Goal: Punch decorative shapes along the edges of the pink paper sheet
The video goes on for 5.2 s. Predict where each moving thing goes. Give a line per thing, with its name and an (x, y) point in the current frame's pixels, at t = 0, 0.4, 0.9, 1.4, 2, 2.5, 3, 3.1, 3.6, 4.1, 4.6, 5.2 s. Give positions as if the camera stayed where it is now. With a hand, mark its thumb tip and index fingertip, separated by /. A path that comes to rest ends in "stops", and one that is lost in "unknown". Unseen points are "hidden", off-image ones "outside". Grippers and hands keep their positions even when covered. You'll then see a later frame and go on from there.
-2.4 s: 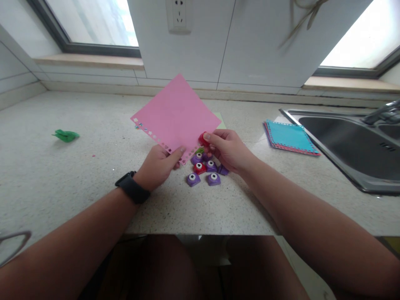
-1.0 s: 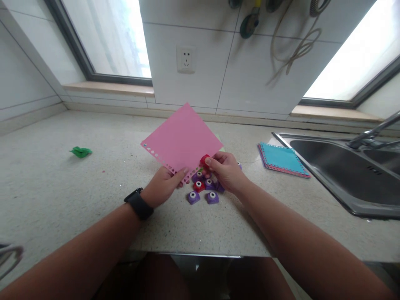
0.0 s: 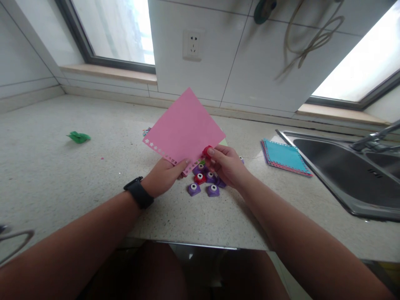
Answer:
pink paper sheet: (186, 131) (186, 132) (185, 131) (185, 132) (183, 131) (201, 118) (229, 102) (231, 100) (233, 102) (225, 105) (208, 114) (179, 133)
red craft punch: (208, 152) (208, 153) (207, 153) (207, 154) (209, 152) (225, 143) (241, 135) (243, 134) (245, 135) (237, 139) (238, 137) (226, 145)
left hand: (191, 160)/(186, 170) (192, 160)/(187, 171) (192, 161)/(188, 171) (193, 161)/(188, 172) (194, 163)/(195, 168) (231, 176)/(221, 160) (260, 133)/(251, 134) (261, 133)/(252, 134) (263, 132)/(253, 133) (234, 135)/(226, 134) (213, 136)/(214, 133) (180, 150)/(181, 149)
right hand: (206, 149)/(205, 156) (206, 148)/(205, 157) (206, 148)/(205, 157) (206, 148)/(205, 157) (205, 151)/(204, 156) (229, 138)/(219, 149) (246, 130)/(236, 139) (247, 130)/(241, 142) (249, 131)/(243, 139) (243, 132)/(231, 139) (248, 128)/(233, 137) (222, 141)/(218, 144)

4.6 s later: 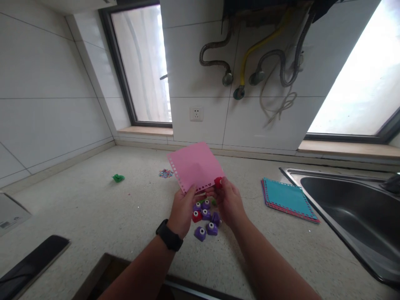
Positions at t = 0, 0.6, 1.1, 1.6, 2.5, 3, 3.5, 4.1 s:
pink paper sheet: (196, 167) (180, 178) (183, 182) (183, 183) (188, 181) (181, 180) (165, 174) (159, 168)
red craft punch: (219, 182) (218, 186) (212, 192) hidden hidden (210, 198) stops
left hand: (197, 183)/(201, 179) (179, 191)/(181, 190) (177, 192)/(182, 190) (175, 191)/(184, 189) (178, 195)/(186, 195) (179, 195)/(181, 194) (174, 185)/(175, 186) (163, 179)/(168, 179)
right hand: (222, 177)/(215, 182) (212, 184)/(211, 186) (209, 192)/(210, 187) (208, 195)/(208, 198) (207, 188)/(208, 185) (218, 184)/(217, 183) (202, 196)/(199, 193) (189, 193)/(176, 192)

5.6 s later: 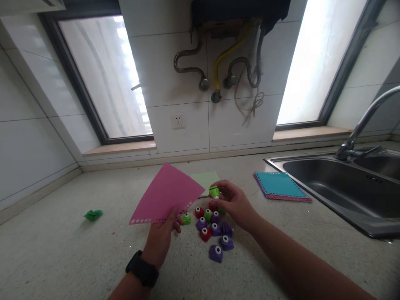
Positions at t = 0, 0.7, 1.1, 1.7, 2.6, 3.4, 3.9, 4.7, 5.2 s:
pink paper sheet: (167, 195) (166, 198) (166, 199) (173, 195) (179, 193) (178, 195) stops
green craft punch: (214, 192) (214, 195) (214, 194) (210, 199) (205, 202) stops
left hand: (177, 208)/(180, 217) (180, 208)/(182, 223) (180, 209)/(182, 221) (182, 209)/(185, 227) (186, 213)/(189, 221) (186, 214)/(190, 226) (186, 214)/(192, 228) (187, 216)/(191, 227) (190, 219)/(194, 227)
right hand: (210, 204)/(213, 189) (208, 206)/(212, 193) (209, 205)/(214, 193) (207, 201)/(206, 203) (205, 196)/(208, 206) (199, 202)/(202, 210) stops

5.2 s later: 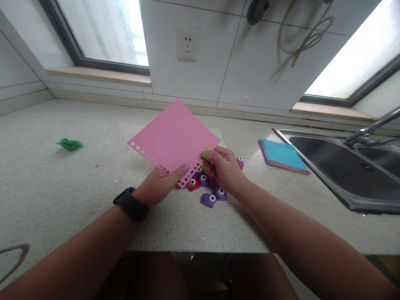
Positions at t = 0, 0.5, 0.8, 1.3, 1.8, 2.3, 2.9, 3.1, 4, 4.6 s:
pink paper sheet: (175, 139) (177, 133) (176, 132) (175, 133) (177, 134) (177, 134) (164, 131) (162, 130) (161, 129) (165, 130)
green craft punch: (206, 154) (211, 149) (218, 146) (227, 148) (227, 167) (223, 176) stops
purple craft punch: (204, 181) (204, 181) (204, 181) (204, 181) (204, 181) (204, 181) (204, 181) (204, 181) (201, 171) (213, 145)
left hand: (190, 166)/(191, 175) (185, 161)/(190, 175) (183, 160)/(189, 174) (181, 157)/(185, 173) (181, 157)/(186, 171) (181, 157)/(186, 170) (175, 154)/(178, 166) (173, 153)/(177, 164) (175, 152)/(176, 163) (175, 154)/(178, 168)
right hand: (205, 150)/(205, 159) (212, 146)/(210, 154) (219, 142)/(215, 150) (220, 147)/(218, 143) (225, 172)/(228, 171) (221, 174)/(224, 177) (226, 149)/(225, 149) (219, 151)/(219, 151) (200, 174)/(203, 165) (218, 143)/(220, 142)

